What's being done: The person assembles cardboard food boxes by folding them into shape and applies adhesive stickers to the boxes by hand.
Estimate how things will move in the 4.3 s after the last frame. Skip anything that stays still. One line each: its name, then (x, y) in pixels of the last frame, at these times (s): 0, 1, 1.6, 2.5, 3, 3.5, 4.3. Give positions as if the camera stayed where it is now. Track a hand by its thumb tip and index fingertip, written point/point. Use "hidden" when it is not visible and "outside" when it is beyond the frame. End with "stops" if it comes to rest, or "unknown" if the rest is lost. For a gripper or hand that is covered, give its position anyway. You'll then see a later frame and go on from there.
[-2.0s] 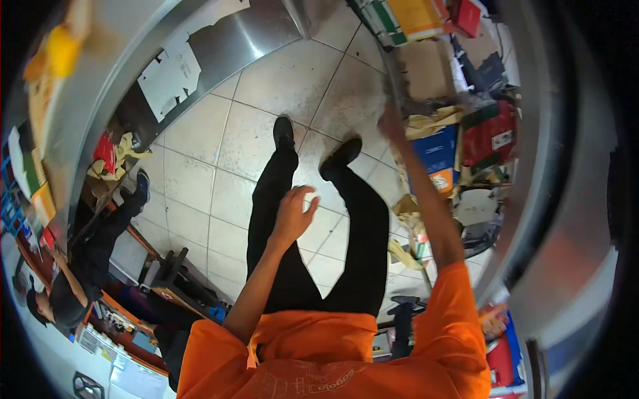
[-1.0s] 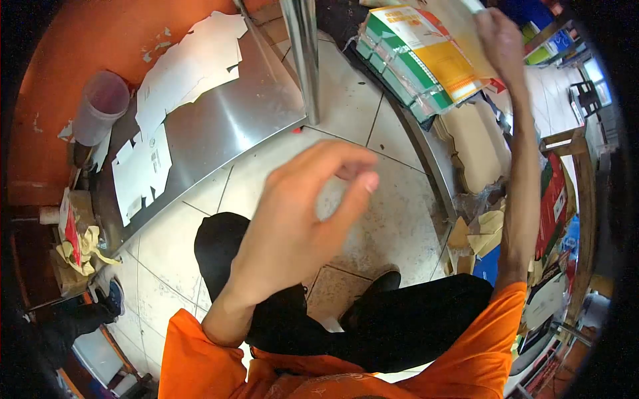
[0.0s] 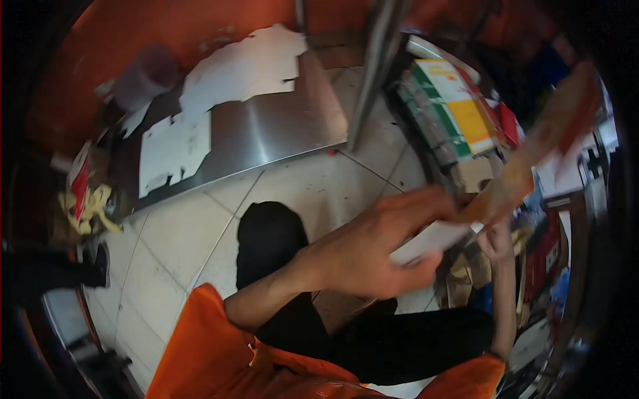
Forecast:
green, yellow and orange cardboard food box: (524, 165) (461, 140) (399, 254) (379, 249) (412, 224) (413, 261) (390, 219)
left hand: (431, 258)/(444, 233) (418, 201)/(378, 164) (410, 217)/(413, 211) (350, 203)/(375, 193) (392, 251)/(417, 236) (375, 256)/(389, 221) (339, 197)/(364, 167)
right hand: (480, 208)/(477, 186) (463, 214)/(458, 216) (468, 242)/(425, 214) (438, 303)/(428, 258) (411, 289)/(436, 247) (416, 253)/(415, 235) (472, 200)/(479, 180)

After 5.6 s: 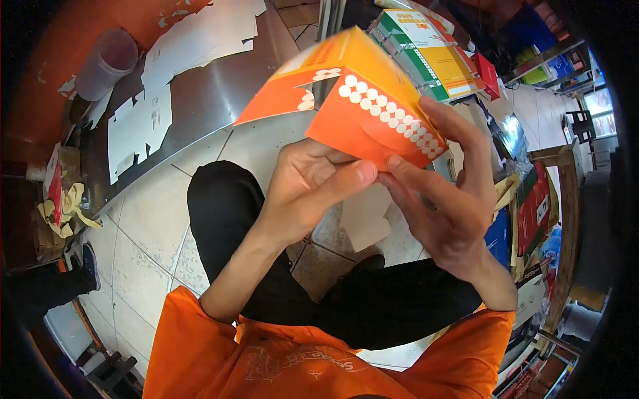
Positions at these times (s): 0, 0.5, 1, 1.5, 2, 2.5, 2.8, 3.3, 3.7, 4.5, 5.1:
green, yellow and orange cardboard food box: (344, 100) (372, 137) (379, 150) (385, 208) (387, 117) (305, 124) hidden hidden hidden hidden hidden
green, yellow and orange cardboard food box: (429, 54) (429, 54) (429, 54) (429, 54) (429, 54) (429, 54) (429, 54) (429, 54) (439, 52) (502, 116) outside
left hand: (358, 164)/(374, 127) (364, 172)/(382, 135) (378, 218)/(402, 139) (372, 253)/(401, 191) (296, 202)/(264, 55) (161, 196)/(212, 140) unknown
right hand: (395, 184)/(401, 160) (442, 160)/(435, 148) (425, 161)/(435, 159) (411, 216)/(414, 141) (451, 103)/(454, 100) (452, 98)/(436, 75) (414, 89)/(407, 71) (414, 69)/(409, 69) (413, 65)/(427, 64) (552, 96)/(545, 83) (543, 171)/(549, 96)

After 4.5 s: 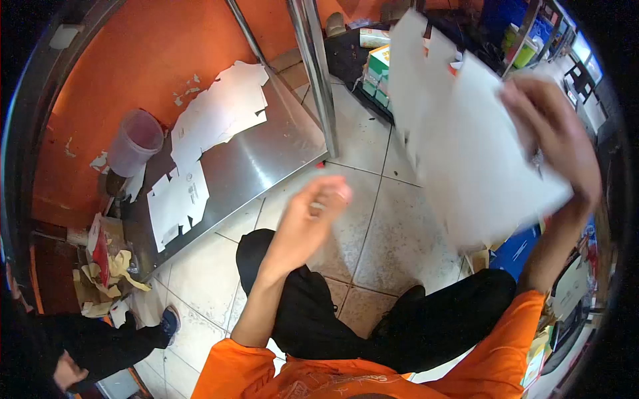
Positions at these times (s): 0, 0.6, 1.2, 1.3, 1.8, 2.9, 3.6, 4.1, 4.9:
green, yellow and orange cardboard food box: (469, 145) (311, 85) (334, 105) (306, 97) (361, 164) hidden hidden hidden hidden
left hand: (344, 190)/(345, 185) (303, 190)/(253, 146) (343, 219)/(334, 186) (293, 182)/(293, 166) (366, 197)/(316, 197) unknown
right hand: (512, 102)/(508, 88) (509, 185)/(510, 103) (427, 111)/(399, 103) (438, 112)/(402, 98) (399, 233)/(403, 223) unknown

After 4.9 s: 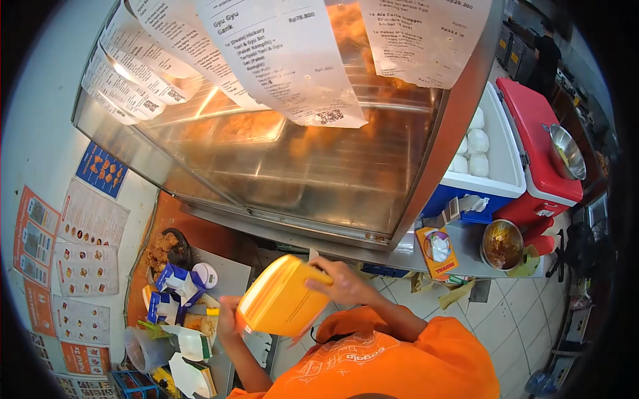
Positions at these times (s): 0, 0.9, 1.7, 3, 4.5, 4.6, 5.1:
green, yellow and orange cardboard food box: (284, 297) (264, 276) (285, 269) (287, 284) (143, 280) stops
left hand: (234, 295)/(255, 302) (256, 274)/(267, 271) (284, 300)/(289, 294) (197, 336)/(189, 319) (290, 373)/(286, 378) (290, 378)/(287, 380) (301, 358)/(300, 353)
right hand: (304, 291)/(307, 271) (285, 301)/(292, 270) (288, 294)/(282, 275) (259, 287)/(268, 278) (319, 319)/(323, 320) (331, 318)/(333, 319) (383, 319)/(384, 320)

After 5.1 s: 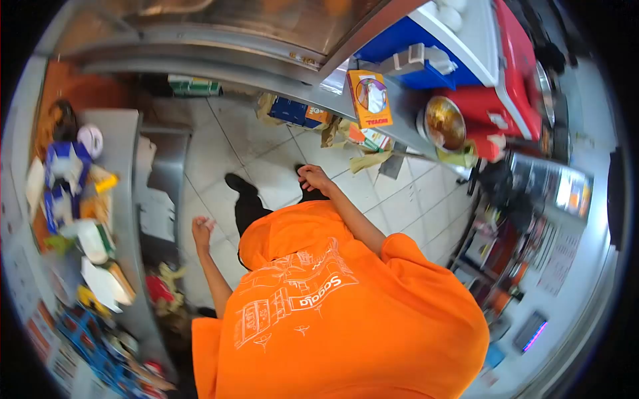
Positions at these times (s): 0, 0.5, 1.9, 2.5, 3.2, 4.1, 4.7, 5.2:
small yellow and green cardboard box blank: hidden hidden (361, 130) (339, 179) (458, 164) (475, 163) (280, 209) (122, 301)
small flat printed cardboard box blanks: hidden hidden hidden hidden (426, 173) (410, 128) (393, 92) hidden
left hand: (206, 224)/(203, 217) (333, 234)/(332, 229) (333, 252)/(332, 250) (354, 202)/(340, 189) (407, 199)/(392, 213) (395, 79)/(383, 63) (268, 239)/(270, 226) (154, 317)/(143, 309)
right hand: (298, 170)/(298, 172) (358, 151)/(358, 151) (365, 127)/(370, 133) (356, 198)/(354, 192) (474, 181)/(477, 183) (474, 189)/(479, 190) (320, 239)/(310, 235) (167, 297)/(161, 296)

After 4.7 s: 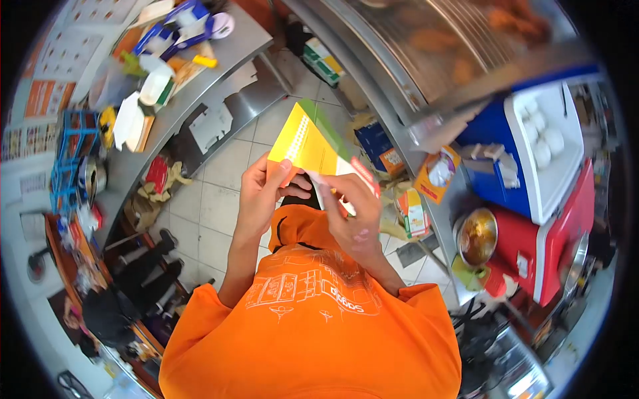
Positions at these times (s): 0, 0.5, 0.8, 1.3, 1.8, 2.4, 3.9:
small yellow and green cardboard box blank: (315, 148) (145, 114) (122, 150) (114, 155) (114, 162) (117, 165) (166, 102)
left hand: (287, 161)/(296, 158) (153, 143)/(153, 130) (128, 157)/(126, 147) (123, 162)/(122, 155) (117, 156)/(119, 155) (118, 163)/(119, 159) (144, 111)/(149, 114)
right hand: (320, 196)/(318, 181) (177, 140)/(174, 135) (144, 142)/(142, 140) (133, 154)/(131, 151) (134, 150)/(133, 150) (134, 154)/(133, 153) (175, 88)/(179, 84)

